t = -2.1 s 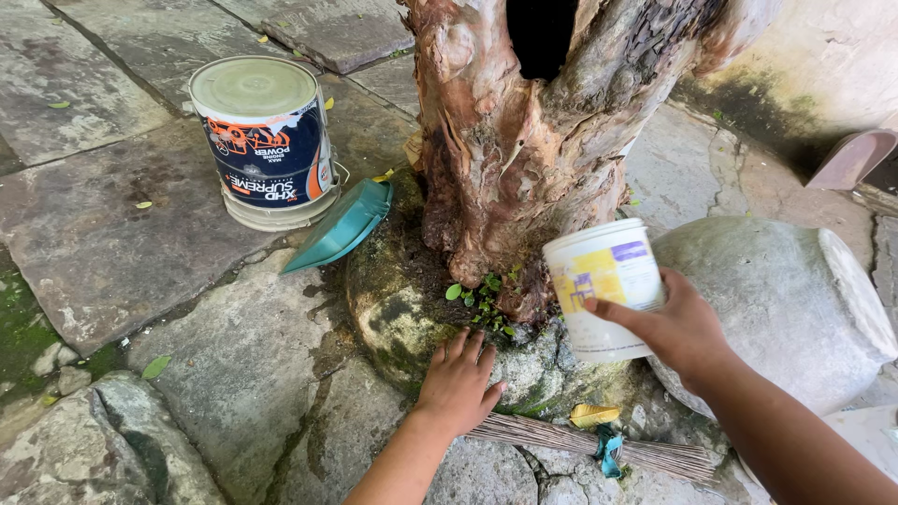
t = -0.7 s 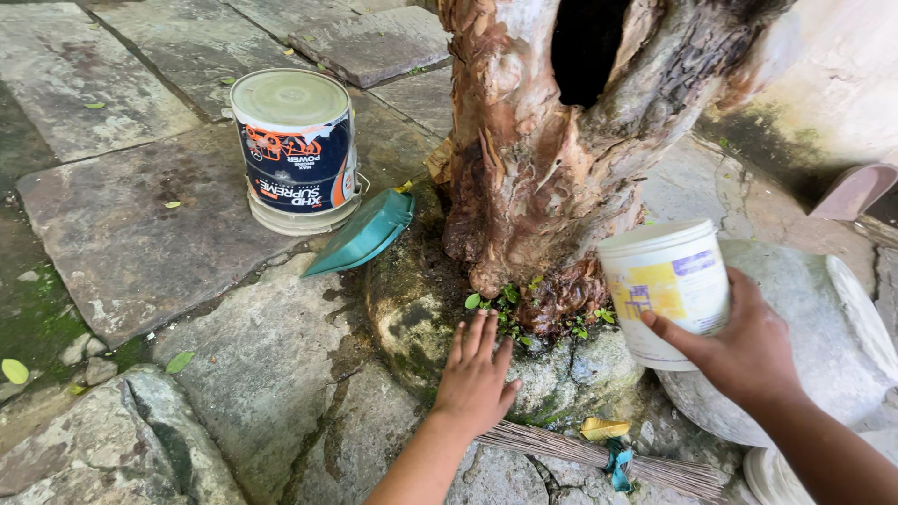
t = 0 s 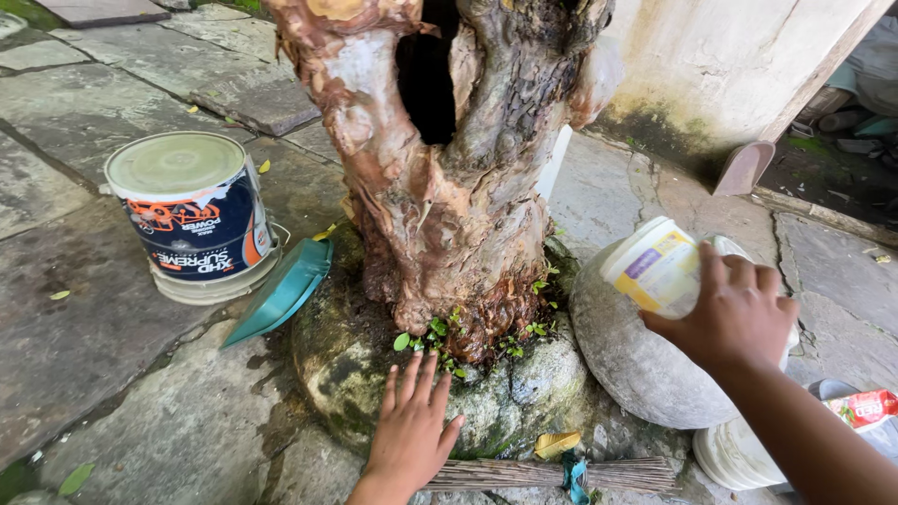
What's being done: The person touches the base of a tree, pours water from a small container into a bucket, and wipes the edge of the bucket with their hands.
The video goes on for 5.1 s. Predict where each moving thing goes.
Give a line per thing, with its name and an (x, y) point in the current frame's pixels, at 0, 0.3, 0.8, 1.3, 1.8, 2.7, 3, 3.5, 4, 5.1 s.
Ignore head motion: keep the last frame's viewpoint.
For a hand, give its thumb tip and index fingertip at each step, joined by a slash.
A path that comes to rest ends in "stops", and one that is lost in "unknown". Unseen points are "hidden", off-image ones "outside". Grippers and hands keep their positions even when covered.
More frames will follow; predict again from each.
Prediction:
small white plastic tub with yellow and purple label: (665, 274) (653, 246) (654, 234) (665, 250) (759, 277) outside outside outside outside outside
left hand: (462, 415)/(441, 372) (451, 409)/(432, 368) (455, 414)/(433, 374) (458, 413)/(436, 375) (465, 419)/(445, 375) (502, 455)/(486, 400) (514, 477)/(500, 423) (750, 475)/(727, 405) outside/(871, 445) outside
right hand: (643, 323)/(707, 246) (635, 294)/(682, 210) (650, 274)/(643, 208) (637, 290)/(716, 239) (725, 316)/(826, 256) outside outside outside outside outside

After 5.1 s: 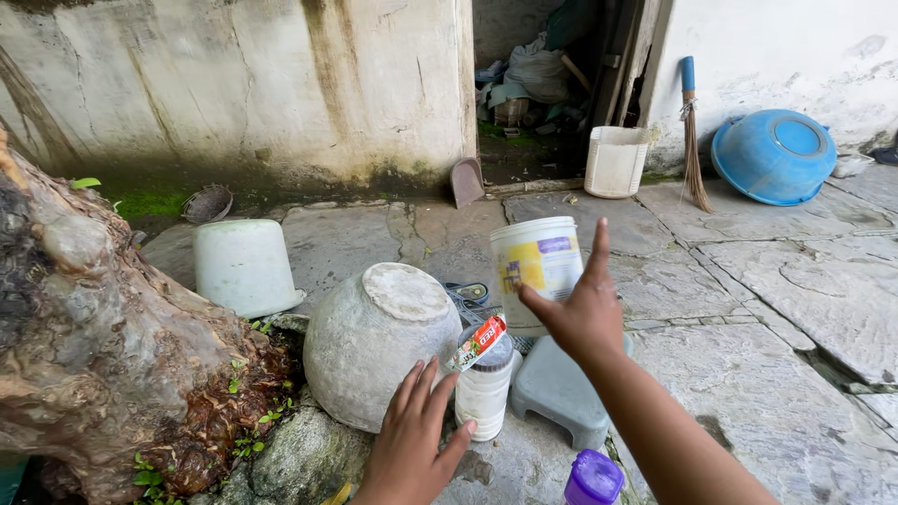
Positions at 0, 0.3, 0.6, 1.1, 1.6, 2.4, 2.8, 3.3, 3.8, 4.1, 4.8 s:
small white plastic tub with yellow and purple label: (539, 269) (533, 278) (555, 274) (672, 301) outside hidden hidden hidden hidden hidden hidden
left hand: (469, 424)/(447, 374) (491, 373)/(466, 326) (557, 338)/(522, 274) (703, 383)/(650, 296) outside unknown
right hand: (524, 292)/(615, 219) (518, 293)/(616, 216) (533, 293)/(625, 225) (650, 323)/(767, 270) outside unknown

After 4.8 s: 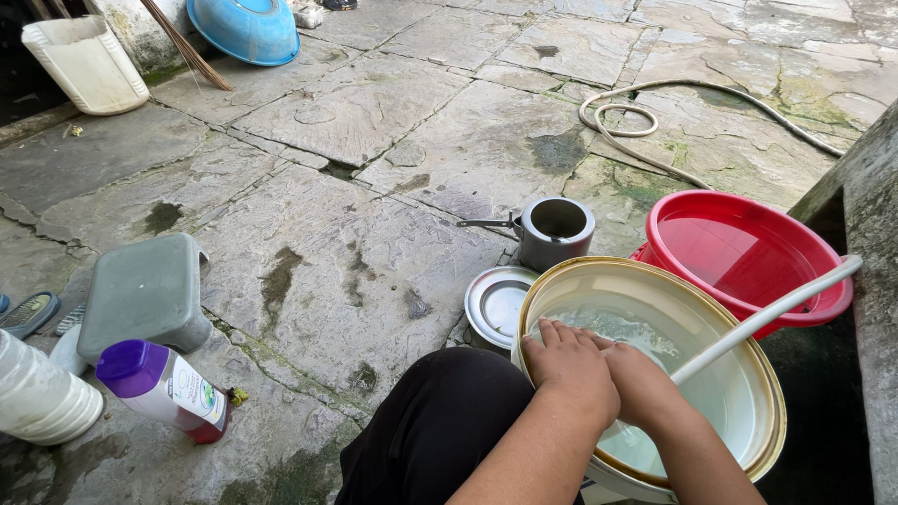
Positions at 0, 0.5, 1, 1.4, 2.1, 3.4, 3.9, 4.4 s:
small white plastic tub with yellow and purple label: (603, 343) (582, 346) (626, 239) (316, 182) outside outside hidden hidden
left hand: (594, 386)/(573, 327) (611, 369)/(573, 317) (625, 334)/(573, 251) (144, 382)/outside unknown
right hand: (582, 387)/(568, 341) (608, 366)/(620, 351) (615, 273)/(664, 256) (335, 168)/(386, 154) unknown

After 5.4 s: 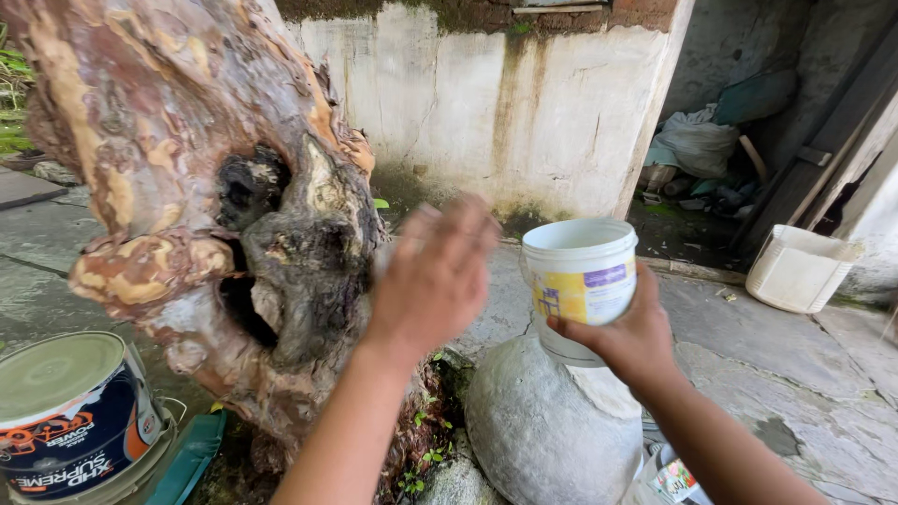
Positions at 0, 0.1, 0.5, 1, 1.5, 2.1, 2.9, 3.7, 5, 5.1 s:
small white plastic tub with yellow and purple label: (581, 288) (564, 282) (502, 286) (440, 287) (453, 283) (443, 290) (439, 396) outside (155, 476) (154, 477)
left hand: (481, 263)/(488, 219) (504, 332)/(514, 295) (407, 386)/(408, 344) (398, 387)/(396, 360) (407, 385)/(401, 363) (405, 391)/(398, 373) (347, 481)/(341, 457) outside/(177, 486) (180, 497)/(90, 466) (182, 494)/(87, 465)
right hand: (555, 323)/(620, 264) (536, 314)/(587, 256) (494, 322)/(535, 261) (450, 324)/(462, 261) (444, 312)/(475, 260) (451, 324)/(464, 263) (437, 411)/(462, 346) outside/(265, 504) outside outside

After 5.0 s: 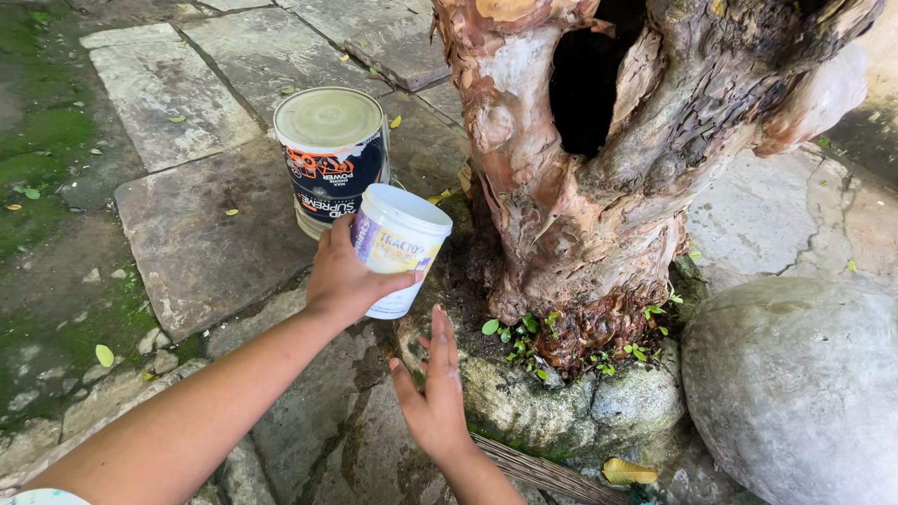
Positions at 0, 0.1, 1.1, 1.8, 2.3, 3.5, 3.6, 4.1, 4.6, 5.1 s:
small white plastic tub with yellow and purple label: (396, 251) (395, 251) (434, 182) (404, 214) (445, 304) (682, 286) (693, 286) (875, 365) (846, 299) outside
left hand: (412, 281)/(350, 215) (414, 280)/(348, 213) (432, 224)/(418, 151) (416, 264)/(364, 192) (439, 346)/(414, 273) (578, 328)/(585, 330) (602, 320)/(611, 318) (636, 318)/(644, 315) (606, 360)/(611, 337) (594, 366)/(624, 334)
right hand: (395, 363)/(437, 306) (393, 370)/(436, 311) (465, 353)/(492, 324) (469, 362)/(493, 343) (437, 363)/(503, 324) (663, 343)/(743, 245) (665, 332)/(742, 221) (856, 376)/outside (811, 369)/(873, 257) outside

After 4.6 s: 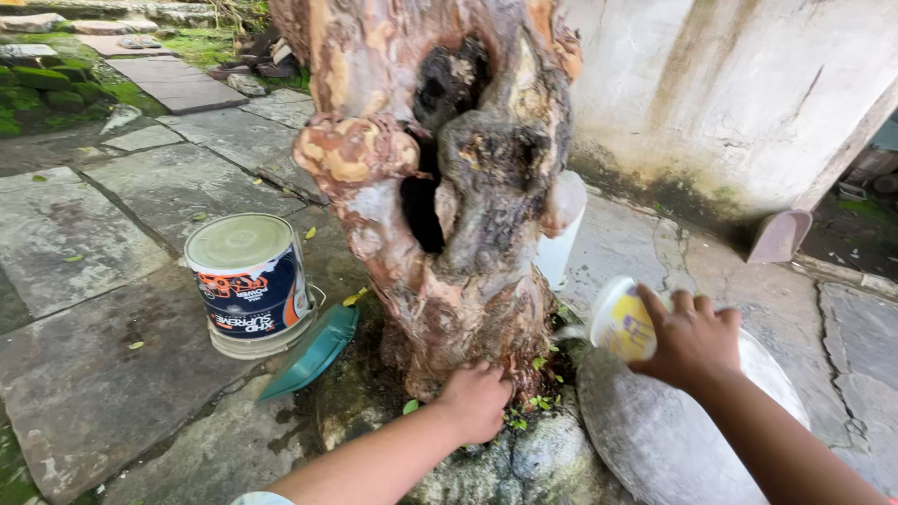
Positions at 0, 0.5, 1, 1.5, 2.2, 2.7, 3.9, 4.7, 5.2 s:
small white plastic tub with yellow and purple label: (634, 323) (690, 337) (546, 395) (573, 375) (628, 345) (632, 319) (543, 364) (597, 384) (660, 342)
left hand: (492, 411)/(495, 390) (486, 419)/(506, 385) (456, 450)/(453, 429) (435, 445)/(427, 424) (450, 388)/(480, 361) (486, 400)/(508, 383) (417, 442)/(420, 433) (444, 453)/(449, 424) (466, 437)/(481, 432)
right hand: (629, 380)/(641, 290) (668, 355)/(743, 314) (538, 457)/(560, 342) (554, 409)/(611, 318) (615, 396)/(655, 301) (626, 372)/(648, 286) (563, 390)/(512, 348) (591, 440)/(582, 340) (661, 375)/(617, 318)

